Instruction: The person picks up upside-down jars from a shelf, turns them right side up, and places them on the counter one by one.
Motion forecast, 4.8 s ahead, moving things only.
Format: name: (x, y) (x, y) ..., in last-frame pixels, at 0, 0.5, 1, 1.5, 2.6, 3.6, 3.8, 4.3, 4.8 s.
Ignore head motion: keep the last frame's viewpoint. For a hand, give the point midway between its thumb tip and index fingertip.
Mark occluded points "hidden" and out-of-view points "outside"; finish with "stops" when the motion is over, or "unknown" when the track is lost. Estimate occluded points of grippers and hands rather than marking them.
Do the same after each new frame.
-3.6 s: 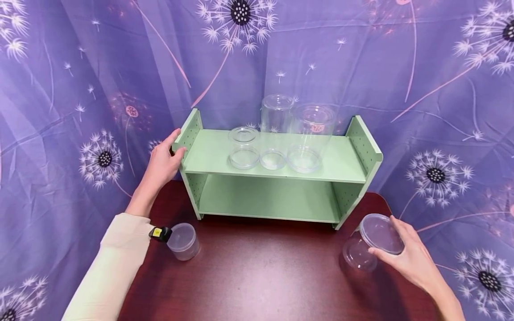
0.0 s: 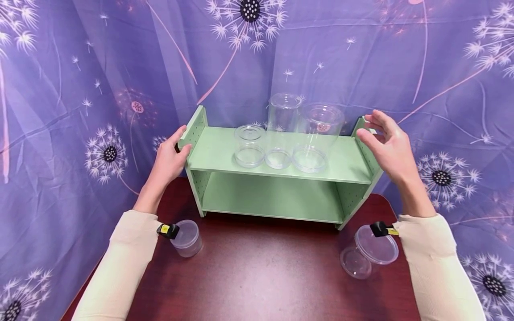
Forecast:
tall wide clear lidded jar: (317, 138) (317, 138) (317, 138) (317, 138) (366, 141) (415, 173) (415, 183) (405, 200) (382, 214)
left hand: (189, 134) (190, 134) (189, 134) (190, 134) (190, 133) (180, 134) (174, 141) (184, 166) (211, 193)
right hand: (369, 120) (339, 118) (331, 117) (330, 117) (390, 117) (448, 160) (448, 171) (442, 190) (417, 205)

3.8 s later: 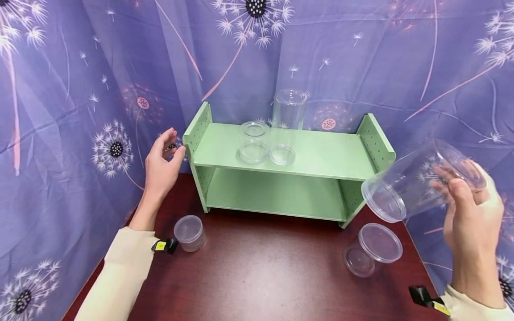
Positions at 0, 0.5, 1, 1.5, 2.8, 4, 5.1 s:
tall wide clear lidded jar: (421, 182) (410, 198) (386, 213) (362, 222) (302, 238) (287, 238) (269, 228)
left hand: (179, 137) (189, 163) (216, 189) (234, 207) (262, 241) (266, 244) (242, 227)
right hand: (455, 169) (449, 189) (422, 204) (395, 213) (332, 230) (318, 234) (351, 211)

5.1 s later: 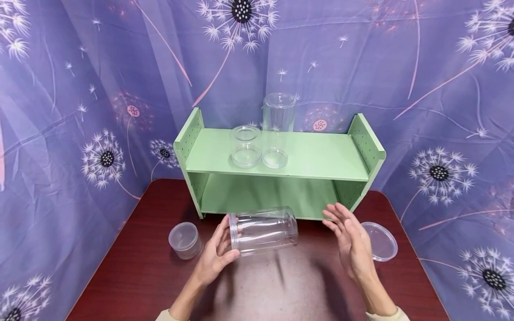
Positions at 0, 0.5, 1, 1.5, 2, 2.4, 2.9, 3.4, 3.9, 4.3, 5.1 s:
tall wide clear lidded jar: (263, 231) (250, 224) (237, 216) (228, 208) (224, 212) (222, 216) (219, 223) (217, 231) (217, 234) stops
left hand: (236, 232) (222, 224) (211, 214) (203, 202) (208, 203) (212, 206) (214, 211) (214, 217) (217, 221) stops
right hand: (343, 211) (377, 184) (402, 158) (387, 145) (379, 145) stops

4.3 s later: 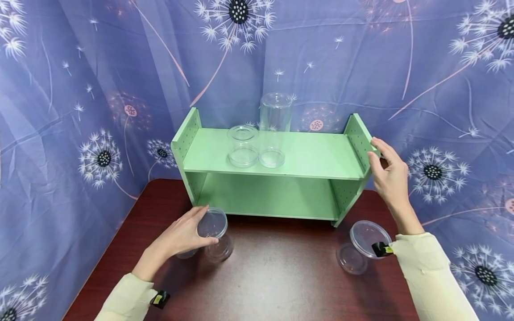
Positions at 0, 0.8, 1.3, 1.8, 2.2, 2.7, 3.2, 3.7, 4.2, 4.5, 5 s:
short clear lidded jar: (243, 146) (243, 146) (243, 146) (243, 146) (243, 146) (243, 146) (243, 146) (243, 146) (240, 146) (237, 148) (228, 153)
left hand: (215, 222) (216, 224) (216, 210) (219, 180) (223, 149) (231, 134) (239, 133) (245, 132) (243, 132) (238, 134) (228, 139)

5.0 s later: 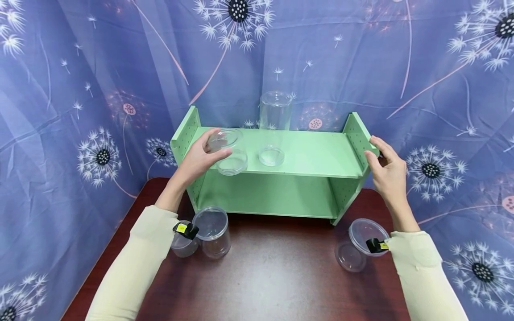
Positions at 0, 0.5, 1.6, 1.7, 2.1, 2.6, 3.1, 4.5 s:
short clear lidded jar: (227, 152) (226, 162) (239, 195) (242, 197) (249, 202) (263, 213) (270, 222) (285, 233)
left hand: (228, 138) (224, 150) (237, 183) (239, 185) (245, 192) (258, 202) (263, 211) (272, 222)
right hand: (372, 145) (372, 144) (378, 151) (379, 156) (381, 179) (352, 208) (317, 230) (291, 238)

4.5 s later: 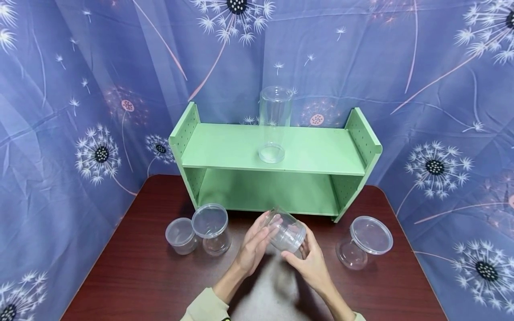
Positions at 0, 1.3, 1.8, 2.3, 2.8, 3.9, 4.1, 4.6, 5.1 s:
short clear lidded jar: (285, 231) (298, 226) (313, 223) (329, 218) (343, 212) (348, 216) (343, 219) (327, 228) (320, 236)
left hand: (272, 220) (264, 212) (238, 191) (203, 166) (172, 139) (178, 128) stops
right hand: (292, 236) (312, 229) (329, 224) (345, 219) (362, 212) (363, 212) (354, 214) (334, 223) (323, 233)

